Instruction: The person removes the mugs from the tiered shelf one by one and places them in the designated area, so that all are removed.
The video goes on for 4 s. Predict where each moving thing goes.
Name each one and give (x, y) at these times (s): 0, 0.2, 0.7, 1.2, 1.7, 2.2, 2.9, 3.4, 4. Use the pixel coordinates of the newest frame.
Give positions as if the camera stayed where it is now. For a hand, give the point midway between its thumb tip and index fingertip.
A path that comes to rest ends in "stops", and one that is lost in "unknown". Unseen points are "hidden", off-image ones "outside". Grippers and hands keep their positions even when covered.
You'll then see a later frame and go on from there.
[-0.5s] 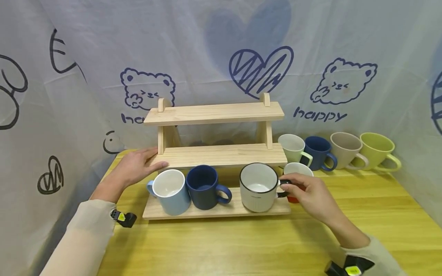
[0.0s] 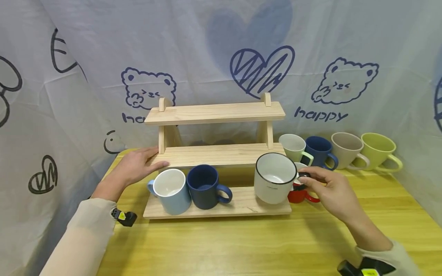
white mug with black rim: (275, 179) (283, 177) (305, 171) (330, 163) (343, 161) (338, 171) (331, 180) stops
right hand: (292, 174) (300, 172) (323, 168) (347, 163) (361, 162) (351, 173) (344, 181) (341, 183) (340, 184)

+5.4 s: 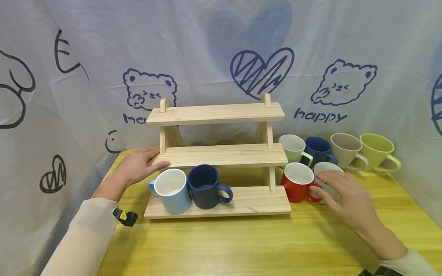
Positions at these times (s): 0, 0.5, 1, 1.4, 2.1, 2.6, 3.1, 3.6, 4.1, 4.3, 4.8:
dark blue mug: (204, 186) (204, 186) (204, 186) (204, 186) (204, 186) (206, 189) (212, 191) (225, 190) (247, 184) (258, 178) (285, 169)
right hand: (306, 180) (280, 183) (252, 185) (235, 188) (219, 187) (220, 188) (227, 191) (239, 189) (262, 183) (273, 178) (301, 169)

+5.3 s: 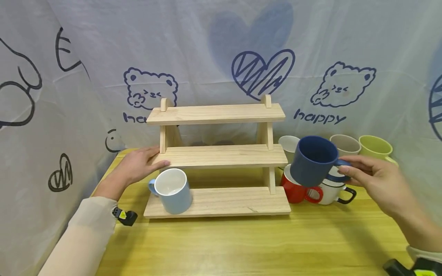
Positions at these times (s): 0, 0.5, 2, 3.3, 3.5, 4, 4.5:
dark blue mug: (314, 162) (343, 156) (366, 172) (359, 185) stops
right hand: (330, 163) (359, 157) (375, 175) (362, 190) (367, 185) (358, 177) (327, 178)

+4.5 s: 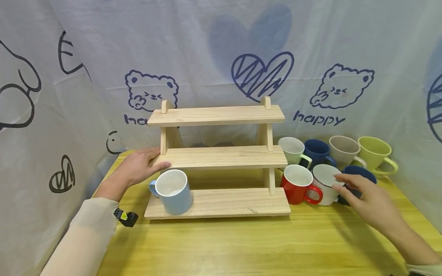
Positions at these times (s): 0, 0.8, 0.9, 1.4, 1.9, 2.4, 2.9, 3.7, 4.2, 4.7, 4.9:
light blue mug: (173, 192) (173, 192) (173, 192) (173, 192) (173, 192) (173, 192) (173, 192) (173, 192) (177, 186) (184, 187) (185, 187)
right hand: (327, 179) (274, 193) (269, 194) (242, 201) (218, 204) (193, 207) (175, 203) (150, 193) (157, 191) (164, 194) (161, 193)

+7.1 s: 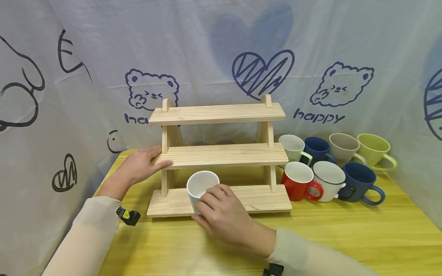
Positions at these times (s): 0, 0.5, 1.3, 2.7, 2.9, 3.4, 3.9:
light blue mug: (204, 192) (209, 193) (215, 193) (238, 196) (242, 198) (262, 194) (294, 179)
right hand: (197, 209) (215, 202) (228, 197) (253, 195) (258, 195) (278, 192) (311, 180)

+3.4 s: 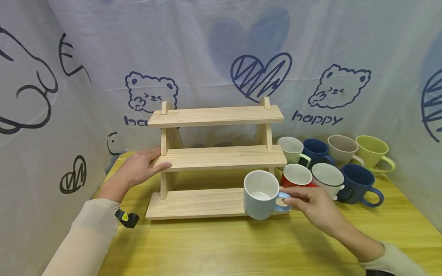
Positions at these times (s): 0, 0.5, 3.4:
light blue mug: (261, 195) (292, 179) hidden
right hand: (277, 193) (309, 180) unknown

